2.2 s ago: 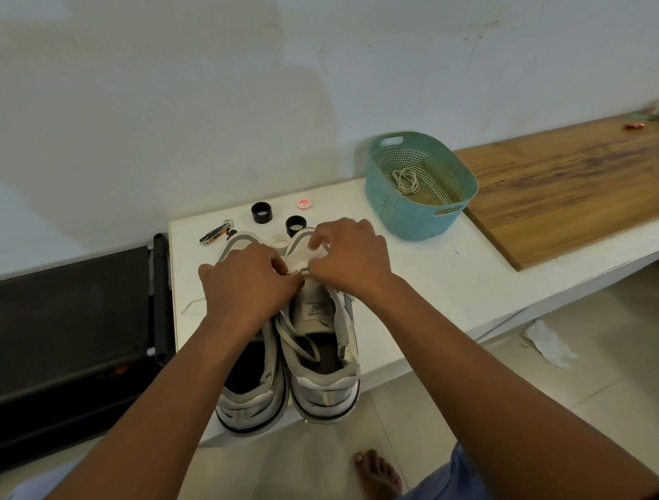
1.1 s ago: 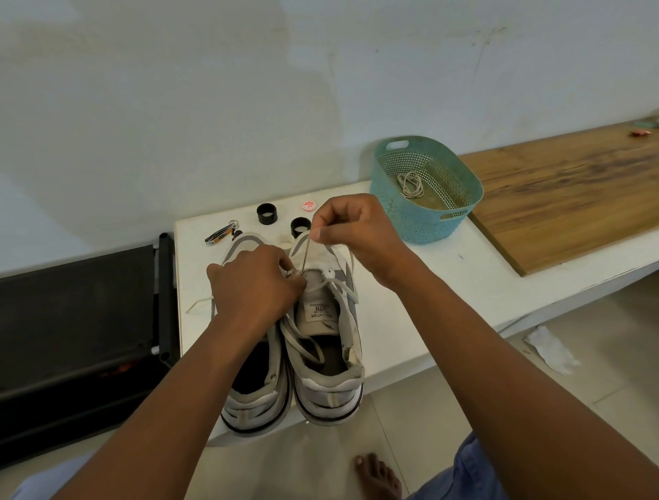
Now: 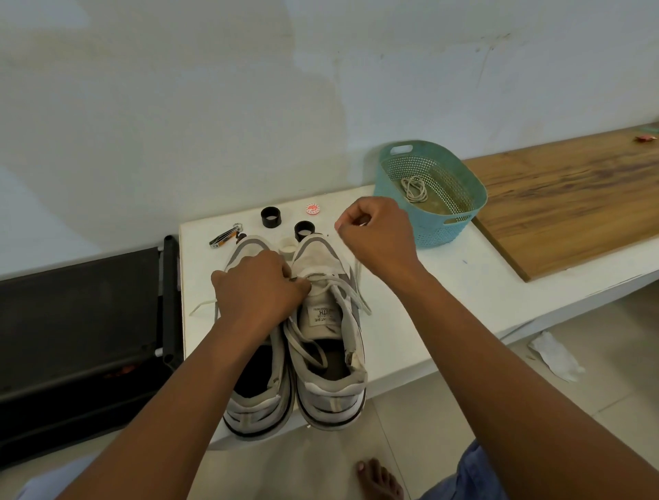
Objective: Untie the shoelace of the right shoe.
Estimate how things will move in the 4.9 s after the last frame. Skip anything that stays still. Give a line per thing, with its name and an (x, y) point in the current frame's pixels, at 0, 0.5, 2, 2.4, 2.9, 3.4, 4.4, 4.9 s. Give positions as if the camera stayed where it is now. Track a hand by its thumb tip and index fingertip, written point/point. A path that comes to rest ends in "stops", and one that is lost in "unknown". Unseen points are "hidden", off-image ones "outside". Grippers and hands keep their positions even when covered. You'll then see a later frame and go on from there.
off-white flat shoelace: (327, 280) (307, 279) (322, 261) (326, 261) (344, 222) (319, 250) (313, 241) (350, 205)
left hand: (302, 273)/(288, 270) (307, 268)/(291, 265) (312, 240)/(323, 233) (305, 238)/(320, 223) (335, 248)/(341, 255) (298, 218)/(297, 257) (266, 199)/(270, 239) (331, 240)/(317, 275)
right hand: (337, 227)/(339, 230) (318, 279)/(318, 275) (329, 222)/(322, 216) (313, 250)/(306, 270) (350, 192)/(333, 177) (322, 239)/(307, 270) (319, 223)/(316, 265) (354, 179)/(329, 179)

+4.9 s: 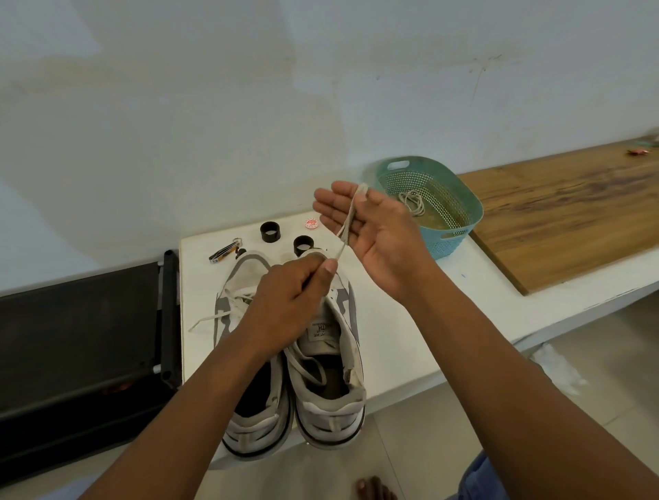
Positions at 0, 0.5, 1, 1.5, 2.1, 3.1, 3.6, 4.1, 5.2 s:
off-white flat shoelace: (348, 223) (321, 240) (322, 235) (343, 210) (321, 254) (320, 255) (322, 232) (329, 256) (321, 264)
left hand: (330, 258)/(315, 292) (296, 234)/(293, 273) (308, 240)/(318, 270) (314, 246)/(306, 281) (286, 229)/(288, 265) (289, 228)/(293, 260) (302, 236)/(322, 242) (304, 245)/(317, 239) (303, 247)/(309, 256)
right hand: (351, 198)/(327, 198) (322, 212)/(321, 252) (324, 202)/(301, 247) (382, 171)/(323, 184) (338, 185)/(299, 270) (308, 210)/(301, 271) (321, 210)/(325, 246) (309, 224)/(311, 258) (316, 249)/(318, 239)

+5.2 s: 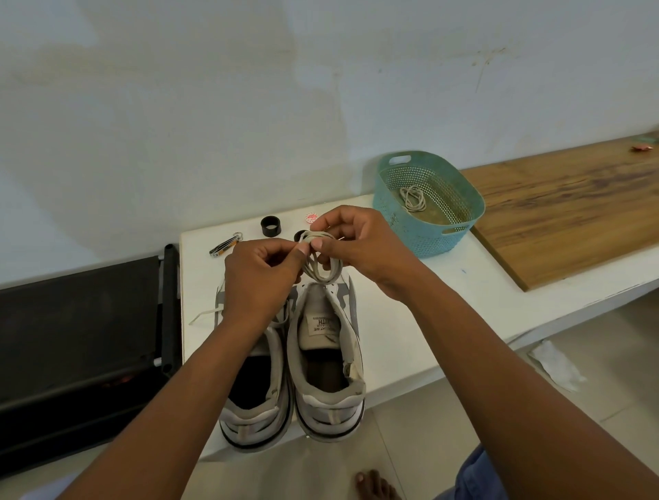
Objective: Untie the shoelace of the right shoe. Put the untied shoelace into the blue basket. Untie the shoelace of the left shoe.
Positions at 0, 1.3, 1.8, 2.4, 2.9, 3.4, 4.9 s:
off-white flat shoelace: (321, 258) (331, 255) (351, 241) (347, 242) (339, 248) stops
off-white flat shoelace: (209, 313) (209, 313) (209, 313) (209, 313) (216, 330) (211, 333) (227, 303)
left hand: (304, 241)/(309, 250) (313, 246)/(316, 240) (351, 287)/(344, 267) (351, 286)/(343, 287) (210, 302)/(215, 273) (237, 309)/(244, 294) (206, 315)/(188, 322)
right hand: (317, 243)/(319, 233) (337, 238)/(334, 229) (356, 228)/(354, 224) (355, 223)/(343, 210) (274, 298)/(258, 290) (268, 306)/(254, 304) (366, 204)/(366, 196)

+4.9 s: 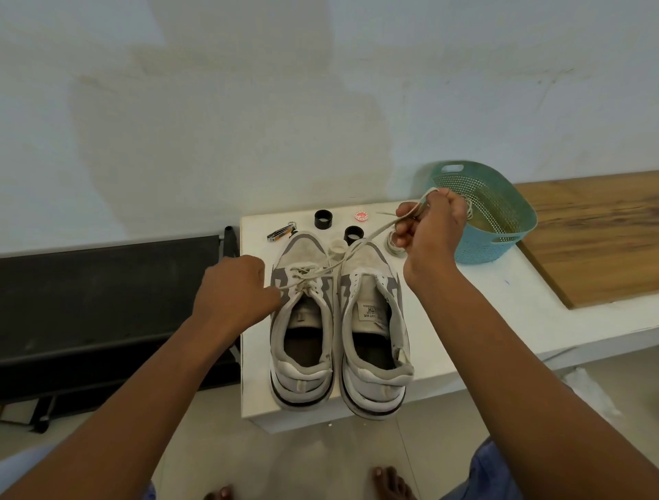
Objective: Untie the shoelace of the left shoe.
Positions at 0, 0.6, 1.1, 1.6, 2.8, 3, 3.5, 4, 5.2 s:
off-white flat shoelace: (321, 270) (316, 281) (301, 282) (311, 278) (307, 273) (315, 267) (311, 274) (310, 281) (304, 280)
left hand: (271, 289)/(256, 293) (303, 296)/(297, 292) (234, 296)/(228, 293) (311, 283)/(309, 280) (291, 269)/(294, 270) (292, 253)/(296, 248) (262, 254)/(262, 243) (297, 285)/(311, 269) (241, 292)/(237, 286)
right hand: (429, 204)/(431, 196) (343, 254)/(324, 236) (324, 281)/(325, 283) (318, 269)/(314, 274) (334, 240)/(329, 229) (373, 200)/(372, 195) (367, 239)/(373, 245) (329, 267)/(320, 267) (394, 247)/(400, 245)

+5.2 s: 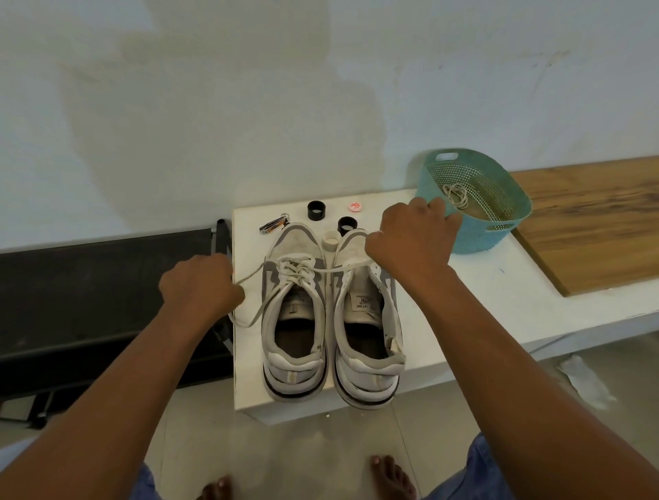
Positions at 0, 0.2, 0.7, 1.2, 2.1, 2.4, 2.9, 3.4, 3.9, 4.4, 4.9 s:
left hand: (233, 285)/(228, 278) (278, 261)/(280, 251) (253, 261)/(266, 259) (303, 285)/(301, 271) (276, 262)/(274, 259) (312, 281)/(303, 276) (308, 275)/(297, 266) (238, 269)/(238, 265) (300, 266)/(290, 267) (251, 263)/(246, 263) (284, 266)/(281, 268)
right hand: (386, 236)/(392, 234) (330, 247)/(324, 230) (346, 254)/(349, 259) (294, 279)/(308, 259) (319, 279)/(327, 287) stops

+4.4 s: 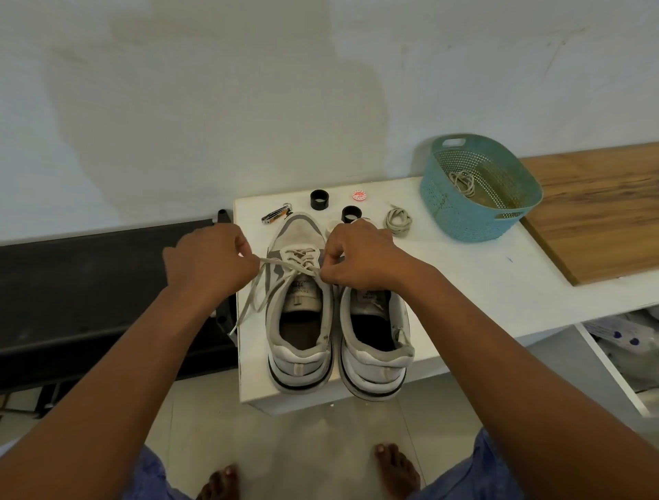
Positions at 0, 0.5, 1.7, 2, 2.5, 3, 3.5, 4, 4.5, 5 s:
off-white flat shoelace: (295, 263) (304, 263) (309, 263) (299, 268) (300, 261) (303, 259) (305, 257) (301, 259) (295, 261) (309, 259)
left hand: (254, 254)/(249, 254) (288, 257)/(285, 259) (315, 278)/(303, 261) (296, 278)/(286, 273) (290, 274)/(283, 273) (286, 272)/(282, 273) (286, 272)/(283, 271) (289, 270)/(284, 270) (288, 271)/(284, 269) (291, 266)/(283, 270)
right hand: (326, 272)/(338, 280) (325, 271)/(336, 280) (320, 270)/(326, 275) (300, 275)/(296, 266) (317, 258)/(321, 256) (331, 244)/(331, 243) (336, 234)/(334, 231) (323, 244)/(325, 244) (313, 252)/(313, 250) (358, 243)/(363, 233)

